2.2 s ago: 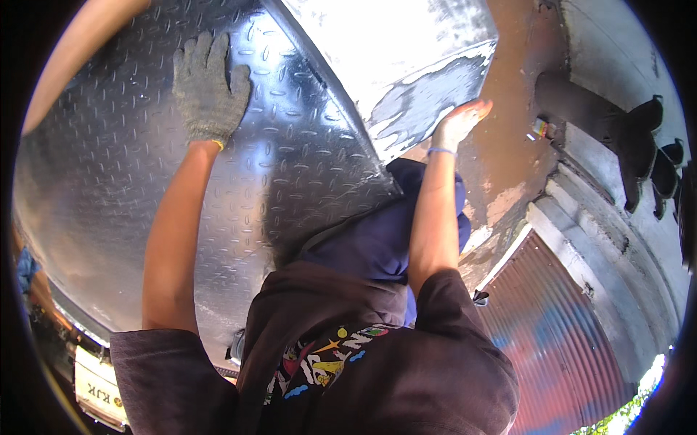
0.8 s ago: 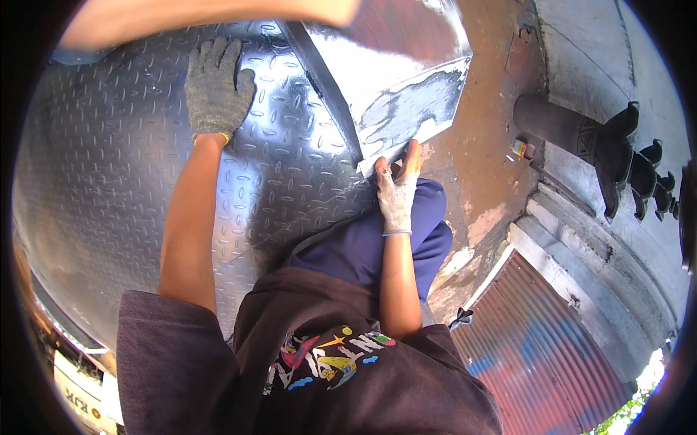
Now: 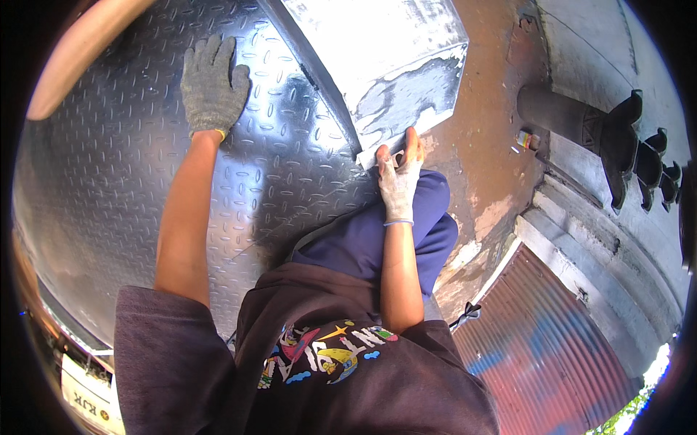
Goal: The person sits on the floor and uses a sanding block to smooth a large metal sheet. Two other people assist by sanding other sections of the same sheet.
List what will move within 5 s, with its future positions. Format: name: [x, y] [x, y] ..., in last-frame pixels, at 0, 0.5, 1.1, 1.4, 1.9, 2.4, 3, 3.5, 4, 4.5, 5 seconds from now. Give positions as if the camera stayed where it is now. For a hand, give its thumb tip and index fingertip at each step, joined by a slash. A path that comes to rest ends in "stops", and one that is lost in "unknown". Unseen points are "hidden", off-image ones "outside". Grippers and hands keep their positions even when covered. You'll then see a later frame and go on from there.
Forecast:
folded sandpaper piece: [381, 153] [379, 145] [433, 171] [430, 163] hidden hidden hidden outside outside outside outside
right hand: [379, 149]/[410, 132] [349, 146]/[405, 135] [449, 197]/[441, 148] [424, 167]/[440, 142] [434, 101]/[456, 102] [392, 115]/[420, 111] [361, 71]/[390, 40] outside outside outside [347, 17]/outside

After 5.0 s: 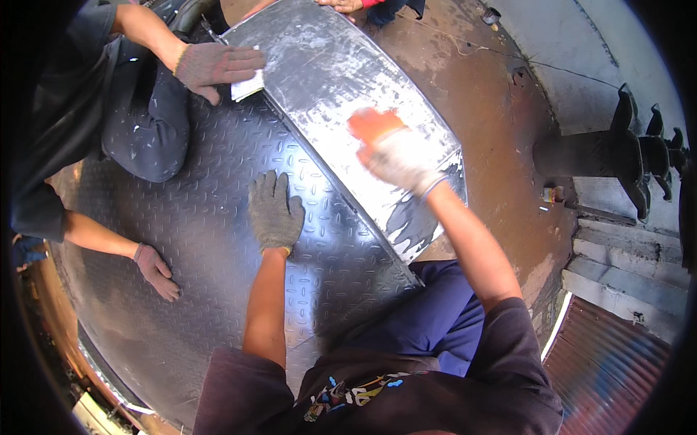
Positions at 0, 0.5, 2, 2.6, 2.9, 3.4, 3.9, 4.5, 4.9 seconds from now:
folded sandpaper piece: [367, 116] [434, 98] [434, 207] [465, 191] [454, 200] [439, 219] [433, 229] [428, 215] [471, 274]
left hand: [293, 198]/[280, 175] [297, 196]/[283, 172] [292, 195]/[280, 173] [286, 193]/[274, 170] [283, 196]/[269, 171] [290, 195]/[269, 171] [284, 195]/[267, 171] [271, 187]/[263, 166] [401, 235]/[413, 203]
right hand: [370, 151]/[363, 126] [403, 131]/[411, 105] [411, 210]/[436, 197] [408, 219]/[433, 211] [414, 209]/[437, 207] [415, 222]/[441, 219] [407, 225]/[437, 223] [407, 216]/[428, 205] [470, 286]/[479, 262]

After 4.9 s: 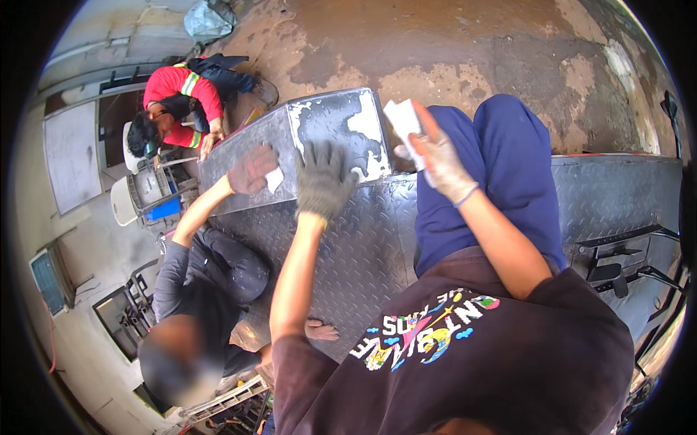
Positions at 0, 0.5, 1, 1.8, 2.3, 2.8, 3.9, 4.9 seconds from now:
folded sandpaper piece: [405, 128] [595, 163] [583, 155] [577, 160] [568, 154] stops
left hand: [349, 176]/[334, 152] [363, 140]/[353, 113] [366, 124]/[355, 100] [375, 149]/[362, 122] [370, 128]/[357, 103] [358, 167]/[353, 142] [388, 159]/[380, 136] [362, 172]/[349, 150]
right hand: [407, 139]/[408, 108] [602, 173]/[604, 143] [589, 164]/[593, 132] [584, 166]/[588, 134] [578, 166]/[579, 130] stops

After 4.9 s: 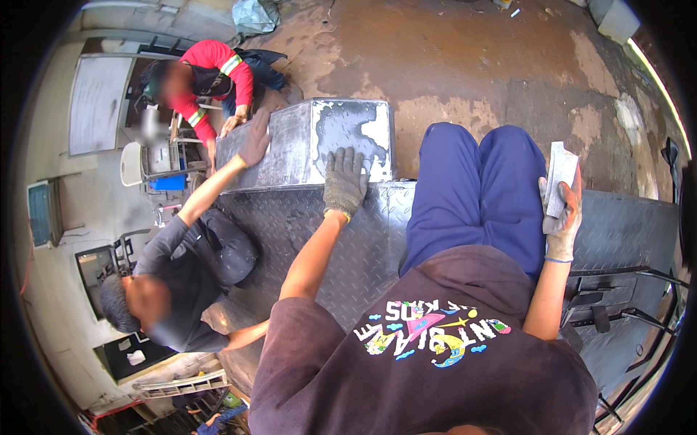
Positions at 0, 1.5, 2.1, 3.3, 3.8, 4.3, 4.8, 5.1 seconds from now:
folded sandpaper piece: [560, 182] [378, 160] [367, 157] hidden hidden hidden hidden hidden
left hand: [366, 174]/[358, 152] [322, 212]/[308, 203] stops
right hand: [567, 186]/[570, 160] [370, 166]/[379, 144] [361, 181]/[362, 149] [337, 144]/[331, 120] [346, 145]/[338, 124] [345, 149]/[340, 129] [352, 144]/[353, 126] [346, 143]/[345, 125]

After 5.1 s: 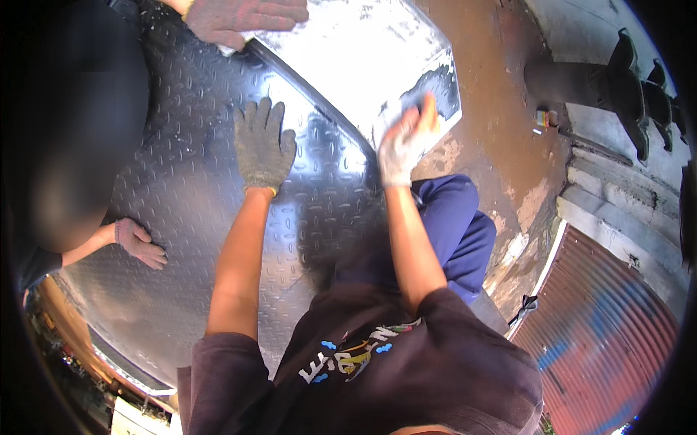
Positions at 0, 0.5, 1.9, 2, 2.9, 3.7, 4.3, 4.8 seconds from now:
folded sandpaper piece: hidden [436, 133] hidden hidden hidden [366, 145] [425, 126] [427, 132]
right hand: [414, 112]/[434, 98] [432, 133]/[447, 123] [418, 128]/[432, 114] [420, 120]/[436, 107] [404, 117]/[422, 104] [388, 119]/[404, 103] [421, 130]/[441, 122] [429, 133]/[444, 129]

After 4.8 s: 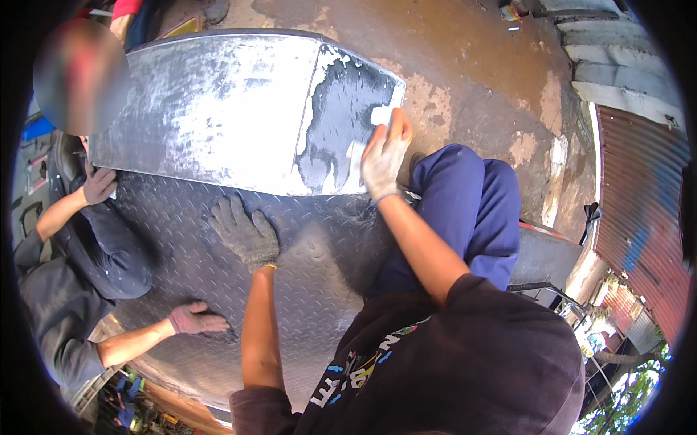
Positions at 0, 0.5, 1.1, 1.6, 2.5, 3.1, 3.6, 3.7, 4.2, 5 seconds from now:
folded sandpaper piece: [383, 120] hidden hidden [258, 181] [277, 187] [320, 180] [351, 176] [360, 170] [356, 160] hidden
right hand: [386, 120]/[400, 104] [387, 77]/[397, 60] [386, 107]/[405, 90] [277, 136]/[292, 96] [293, 137]/[307, 103] [360, 141]/[376, 119] [362, 138]/[371, 112] [377, 135]/[381, 110] [351, 152]/[370, 120] [367, 113]/[388, 86]

